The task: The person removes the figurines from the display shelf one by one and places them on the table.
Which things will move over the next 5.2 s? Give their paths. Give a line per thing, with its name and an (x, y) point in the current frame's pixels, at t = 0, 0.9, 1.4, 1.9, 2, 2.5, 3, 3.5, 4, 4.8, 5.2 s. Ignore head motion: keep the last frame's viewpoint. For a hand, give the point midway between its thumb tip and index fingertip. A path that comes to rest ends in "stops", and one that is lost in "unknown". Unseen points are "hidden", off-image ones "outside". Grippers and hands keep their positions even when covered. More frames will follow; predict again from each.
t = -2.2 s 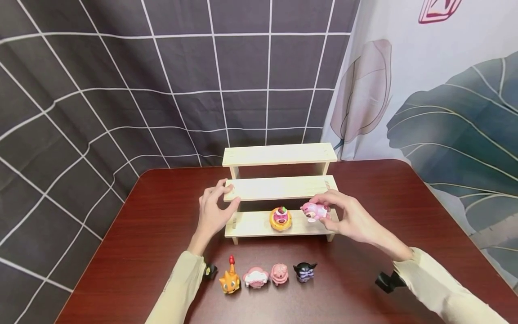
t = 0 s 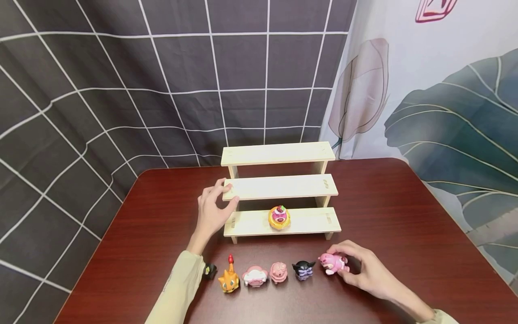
right hand: (337, 266) (334, 272) (333, 274) (332, 275) (332, 274) (334, 251) (309, 227) (292, 217) (285, 216) stops

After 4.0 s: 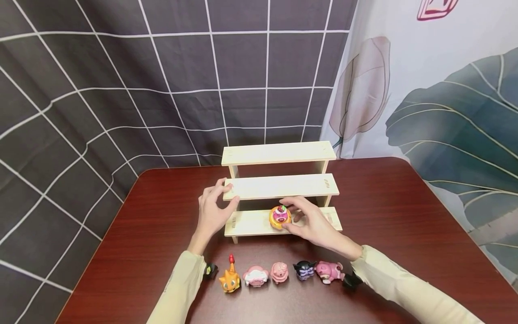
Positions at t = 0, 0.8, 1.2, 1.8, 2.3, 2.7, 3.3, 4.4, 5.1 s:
orange and pink tart figurine: (280, 217) (280, 217) (284, 218) (297, 220) (312, 226) (325, 232) (343, 240) (357, 260) (359, 266)
right hand: (286, 215) (282, 216) (285, 217) (300, 221) (315, 226) (328, 234) (346, 243) (362, 264) (363, 270)

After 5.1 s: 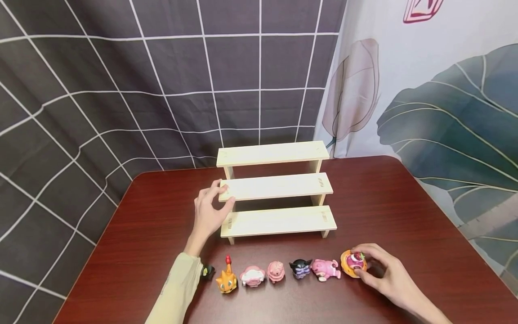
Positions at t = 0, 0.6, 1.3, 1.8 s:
right hand: (358, 266) (358, 265) (364, 260) (386, 235)

